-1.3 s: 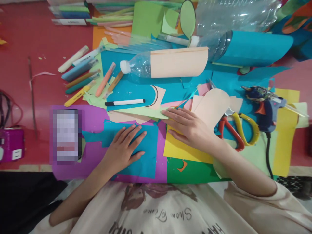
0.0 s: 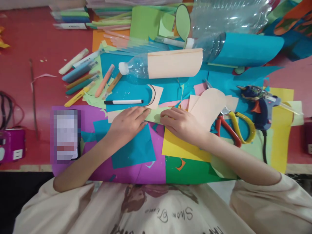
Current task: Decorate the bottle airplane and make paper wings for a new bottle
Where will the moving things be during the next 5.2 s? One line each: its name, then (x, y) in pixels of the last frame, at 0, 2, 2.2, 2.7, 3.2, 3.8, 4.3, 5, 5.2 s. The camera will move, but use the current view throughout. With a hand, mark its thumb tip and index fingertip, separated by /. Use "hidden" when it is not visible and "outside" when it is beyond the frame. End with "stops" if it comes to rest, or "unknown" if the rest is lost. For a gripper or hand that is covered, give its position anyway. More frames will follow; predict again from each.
large light green paper sheet: hidden (143, 146) (142, 138) (139, 137) (136, 141) stops
short rounded peach paper piece: (207, 109) (207, 109) (207, 109) (228, 128) (235, 126) (196, 105) (178, 103) (163, 105) (168, 105)
curved peach paper scrap: (193, 130) (193, 130) (193, 130) (193, 130) (193, 130) (193, 130) (193, 130) (181, 115) (189, 125)
left hand: (147, 121)/(149, 111) (128, 116)/(132, 117) (136, 106)/(137, 106) (161, 141)/(168, 122) (160, 145)/(164, 132) (166, 143)/(168, 131) (167, 142)/(175, 124) (167, 143)/(169, 122) (167, 143)/(170, 122)
right hand: (163, 120)/(161, 124) (175, 128)/(163, 122) (196, 128)/(177, 118) (227, 124)/(250, 108) (234, 123)/(243, 112) (194, 96)/(192, 87) (192, 125)/(184, 122) (185, 135)/(177, 124) (193, 131)/(185, 119)

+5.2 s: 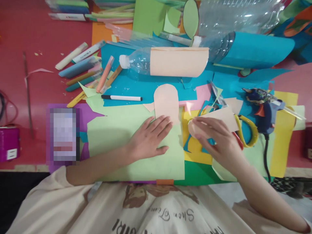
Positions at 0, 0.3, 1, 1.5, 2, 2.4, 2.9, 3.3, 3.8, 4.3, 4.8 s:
curved peach paper scrap: (193, 127) (209, 77) (191, 85) stops
white marker with black tip: (125, 98) (125, 98) (116, 95) (203, 92) (206, 99) (206, 99) (215, 87) (260, 99) (232, 104) (187, 116) (180, 122)
black marker cap: (106, 97) (106, 97) (103, 95) (188, 88) (192, 93) (192, 93) (190, 97) stops
right hand: (196, 134)/(188, 122) (212, 109)/(207, 102) (120, 91)/(114, 91) (193, 92)/(188, 94) (190, 91)/(191, 97) (189, 94)/(193, 99) (215, 89)/(208, 85) (262, 87)/(248, 87) (213, 87)/(197, 95) (171, 109)/(168, 112) (163, 120)/(164, 120)

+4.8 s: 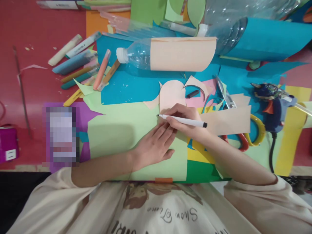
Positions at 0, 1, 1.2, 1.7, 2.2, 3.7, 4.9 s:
short rounded peach paper piece: (172, 96) (172, 96) (172, 96) (172, 96) (172, 96) (172, 96) (186, 97)
white marker with black tip: (183, 121) (187, 118) (229, 105) (213, 93) (217, 108) (194, 116) (129, 80)
black marker cap: (193, 94) (193, 94) (193, 94) (193, 93) (188, 105) (163, 115) (109, 66)
left hand: (173, 147)/(174, 128) (174, 147)/(175, 128) (173, 148)/(176, 128) (172, 137)/(175, 126) (172, 136)/(176, 127) (164, 117)/(160, 113) (126, 88)/(119, 70)
right hand: (165, 118)/(166, 119) (169, 113)/(165, 112) (200, 91)/(192, 90) (199, 94)/(198, 93) (185, 111)/(204, 104) (182, 113)/(182, 114) (193, 101)/(186, 100)

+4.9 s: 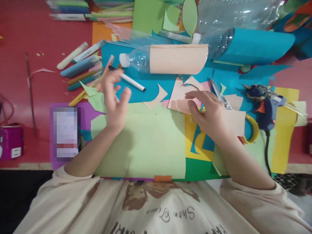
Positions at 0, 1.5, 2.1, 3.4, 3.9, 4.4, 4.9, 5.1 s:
large light green paper sheet: (139, 140) hidden (151, 141) (169, 149) (181, 145) (181, 145) (179, 147) (179, 147)
short rounded peach paper piece: (183, 98) (184, 91) (184, 91) hidden hidden hidden hidden hidden
long rounded peach paper strip: (230, 122) (228, 120) (195, 87) stops
right hand: (190, 100)/(183, 100) (212, 129)/(208, 125) (192, 112)/(188, 103) (171, 130)/(173, 96) (189, 135)/(180, 123) (172, 125)/(167, 115) (159, 114)/(163, 119) (159, 110)/(162, 118)

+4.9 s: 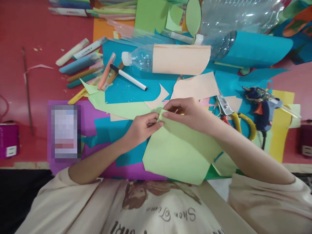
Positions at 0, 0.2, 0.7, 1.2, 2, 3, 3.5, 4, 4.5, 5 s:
large light green paper sheet: (180, 146) (181, 146) (181, 146) (181, 146) (181, 144) (175, 141) (174, 141) (172, 144) (166, 143) (167, 141)
left hand: (169, 125)/(159, 128) (169, 125)/(160, 127) (170, 124)/(159, 127) (170, 124)/(159, 126) (167, 122)/(160, 124) (145, 107)/(142, 117) (152, 113)/(147, 117) (149, 112)/(146, 115) (146, 108)/(144, 114) (143, 107)/(142, 112)
right hand: (161, 114)/(164, 119) (161, 110)/(164, 117) (163, 107)/(164, 116) (162, 106)/(163, 115) (165, 110)/(165, 114) (174, 114)/(176, 117) (175, 114)/(178, 117) (172, 118)/(176, 121) (181, 119)/(188, 125) (196, 115)/(205, 119)

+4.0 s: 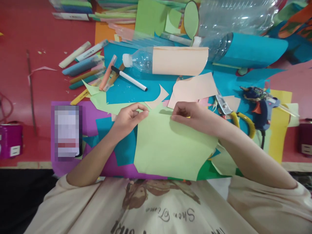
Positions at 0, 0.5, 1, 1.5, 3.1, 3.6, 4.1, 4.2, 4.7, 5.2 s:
large light green paper sheet: (172, 143) (166, 142) (167, 140) (167, 138) (166, 138) (191, 112) (243, 56) (194, 85) (178, 90) (182, 97)
left hand: (150, 112)/(146, 115) (147, 108)/(144, 114) (143, 107)/(142, 112) (161, 128)/(165, 114) (140, 129)/(138, 112) (141, 126)/(138, 106) (162, 118)/(165, 93) (164, 115)/(162, 91) (155, 106)/(140, 84) (146, 113)/(158, 101)
right hand: (171, 117)/(175, 120) (180, 119)/(187, 124) (195, 114)/(204, 118) (195, 109)/(193, 110) (193, 117)/(191, 109) unknown

